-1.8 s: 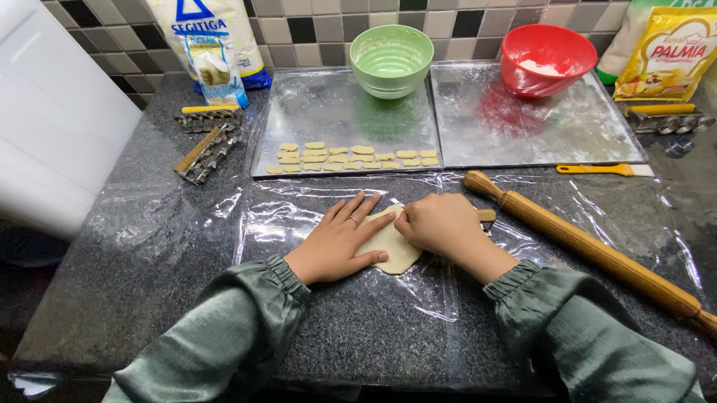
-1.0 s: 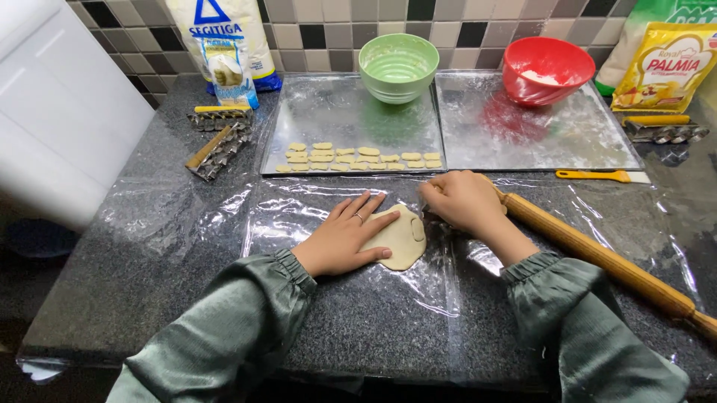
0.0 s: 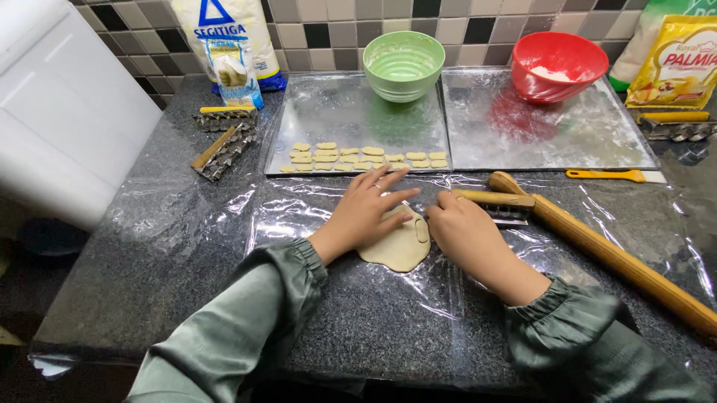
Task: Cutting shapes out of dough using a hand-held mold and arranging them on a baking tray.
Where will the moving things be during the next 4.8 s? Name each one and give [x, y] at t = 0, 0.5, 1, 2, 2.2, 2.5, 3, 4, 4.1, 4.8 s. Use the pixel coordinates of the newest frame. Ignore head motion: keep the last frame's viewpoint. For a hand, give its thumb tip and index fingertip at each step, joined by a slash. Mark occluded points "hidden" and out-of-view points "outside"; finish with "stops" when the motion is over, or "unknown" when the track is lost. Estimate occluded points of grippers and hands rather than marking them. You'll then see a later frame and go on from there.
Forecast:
left hand: [412, 218]/[417, 191] [413, 221]/[410, 213] [412, 221]/[410, 214] [410, 219]/[410, 210] [400, 221]/[404, 209] [419, 228]/[415, 222] [417, 230]/[412, 226] [411, 224]/[407, 221] [410, 224]/[405, 221] [414, 226]/[411, 220]
right hand: [436, 221]/[438, 220] [428, 226]/[428, 223] [427, 225]/[431, 223] [431, 221]/[425, 204] [430, 218]/[427, 203] [431, 215]/[427, 201] [426, 218]/[424, 201] [426, 232]/[428, 227] stops

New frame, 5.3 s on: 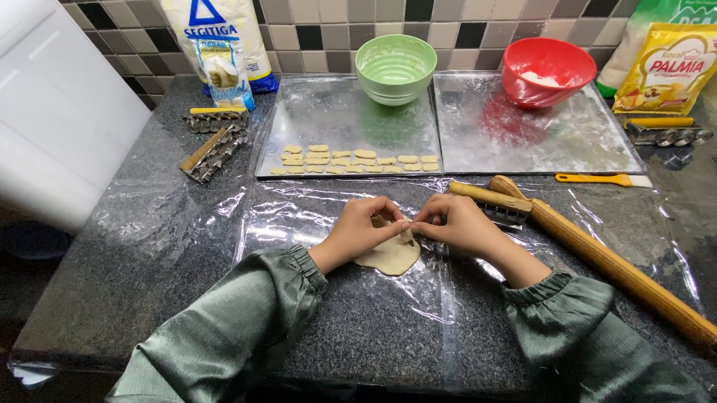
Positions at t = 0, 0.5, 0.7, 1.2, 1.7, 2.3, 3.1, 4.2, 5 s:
small cut dough piece: [408, 232] [406, 231] [406, 230] [406, 229] [409, 231] [409, 229] [404, 221] [402, 210] [391, 150]
left hand: [405, 229]/[401, 222] [408, 227]/[409, 208] [411, 240]/[413, 220] [405, 227]/[401, 223] [405, 232]/[403, 227] [405, 229]/[403, 227] [400, 221]/[400, 218] [399, 210]/[399, 205] [394, 145]/[394, 144]
right hand: [420, 232]/[418, 229] [419, 238]/[417, 233] [420, 236]/[418, 232] [418, 236]/[417, 236] [422, 237]/[415, 235] [419, 246]/[419, 245] [420, 236]/[413, 219] [410, 212]/[409, 201] [411, 213]/[411, 215]

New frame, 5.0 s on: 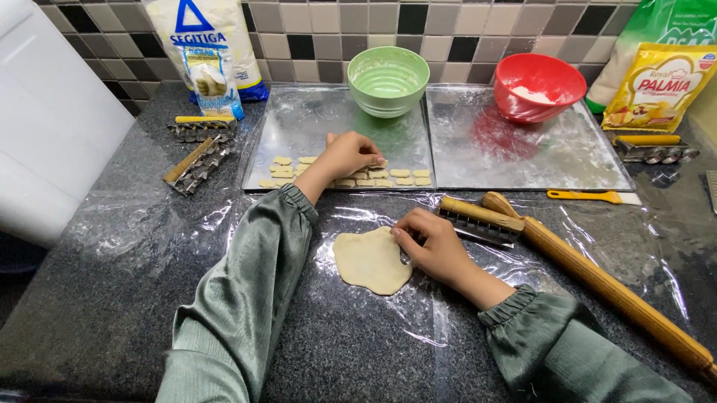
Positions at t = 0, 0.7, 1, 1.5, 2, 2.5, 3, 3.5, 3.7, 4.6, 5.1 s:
left hand: [381, 160]/[381, 159] [382, 167]/[379, 161] [379, 168]/[374, 163] [375, 192]/[376, 187] [392, 246]/[385, 242] [390, 244]/[386, 241] [386, 235]/[384, 233] [396, 246]/[398, 221] [398, 241]/[392, 232] [393, 228]/[389, 227] [393, 229]/[392, 224]
right hand: [397, 233]/[396, 234] [394, 238]/[396, 239] [398, 233]/[398, 231] [405, 237]/[402, 228] [408, 243]/[411, 237] [425, 206]/[430, 205] [404, 240]/[404, 233] [401, 237]/[403, 232] [403, 235]/[400, 230] [414, 231]/[412, 224] [418, 253]/[402, 252]

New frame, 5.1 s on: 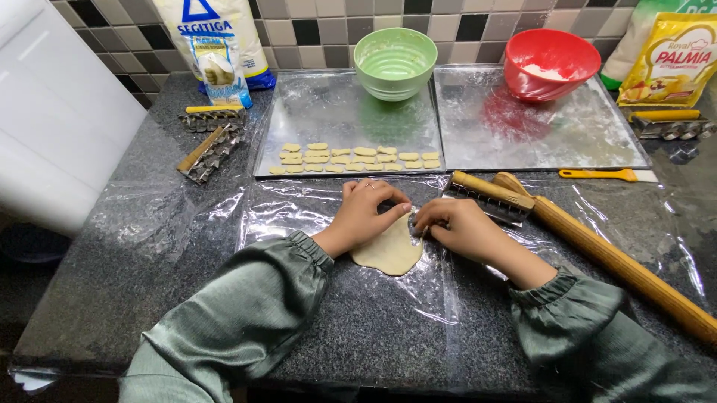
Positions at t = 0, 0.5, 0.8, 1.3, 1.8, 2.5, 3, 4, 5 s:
metal dough cutter with wooden handle: [491, 197] [491, 197] [491, 197] [491, 197] [491, 197] [491, 197] [491, 197] [450, 206] [436, 224]
left hand: [408, 209]/[407, 205] [408, 210]/[407, 206] [418, 233]/[416, 199] [417, 214]/[412, 208] [358, 161]/[366, 172] [354, 171]/[366, 165] [366, 181]/[363, 185] [377, 212]/[377, 211] [351, 213]/[347, 208]
right hand: [434, 231]/[418, 231] [452, 231]/[448, 231] [414, 229]/[413, 207] [432, 218]/[412, 211] [427, 209]/[420, 202] [420, 206]/[414, 201] [420, 208]/[413, 203] [442, 206]/[443, 186] [429, 222]/[424, 205]

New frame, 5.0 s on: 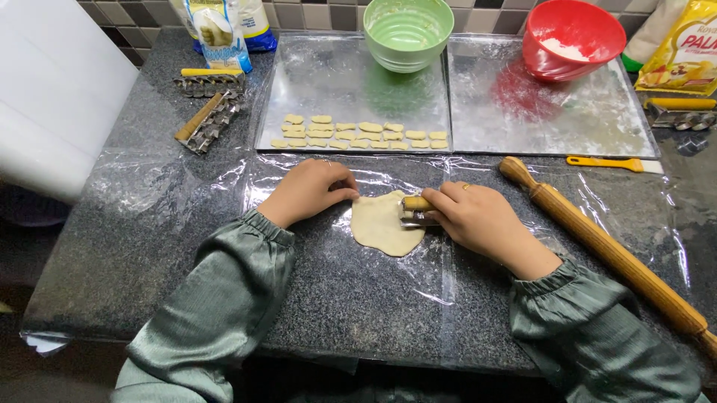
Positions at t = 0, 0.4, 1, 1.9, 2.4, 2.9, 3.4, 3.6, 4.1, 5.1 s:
metal dough cutter with wooden handle: [437, 212] [436, 212] [435, 216] [471, 217] [542, 194] [527, 191] stops
left hand: [354, 197]/[350, 191] [338, 195]/[340, 198] [358, 200]/[360, 193] [375, 191]/[396, 185] [406, 191]/[405, 188] [402, 196]/[398, 188] [403, 197]/[402, 184] [400, 200]/[397, 184] [400, 214]/[401, 203] [402, 209]/[397, 207]
right hand: [431, 209]/[427, 193] [432, 212]/[428, 194] [400, 209]/[422, 203] [403, 195]/[417, 202] [449, 164]/[469, 158] [411, 205]/[411, 198] [412, 209]/[413, 195] [412, 206]/[412, 188] [410, 205]/[407, 180] [410, 203]/[403, 189]

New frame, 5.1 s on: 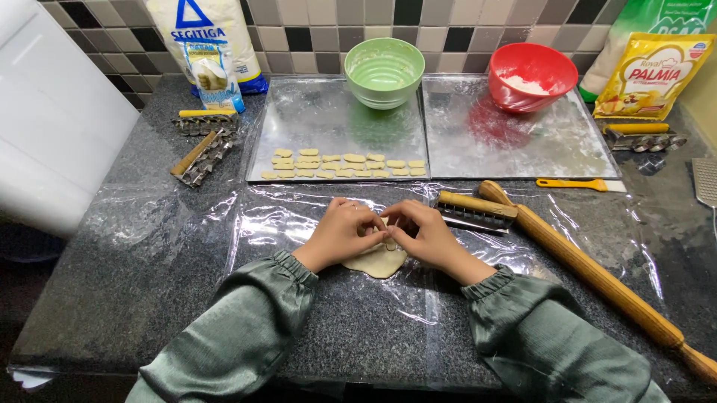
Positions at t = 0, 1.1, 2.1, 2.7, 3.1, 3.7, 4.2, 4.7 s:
small cut dough piece: [390, 238] [385, 233] [389, 209] [373, 206] [388, 218] [403, 180] [381, 151] [392, 157]
left hand: [384, 236]/[379, 234] [385, 234]/[382, 230] [381, 218]/[385, 210] [379, 214]/[376, 202] [385, 223]/[387, 215] [362, 197]/[363, 194] [356, 195]/[357, 192] [356, 197]/[356, 194]
right hand: [390, 230]/[383, 217] [387, 240]/[380, 210] [409, 215]/[398, 183] [397, 220]/[390, 188] [387, 221]/[384, 211] [410, 179]/[410, 174] [385, 146]/[382, 145] [391, 151]/[391, 150]

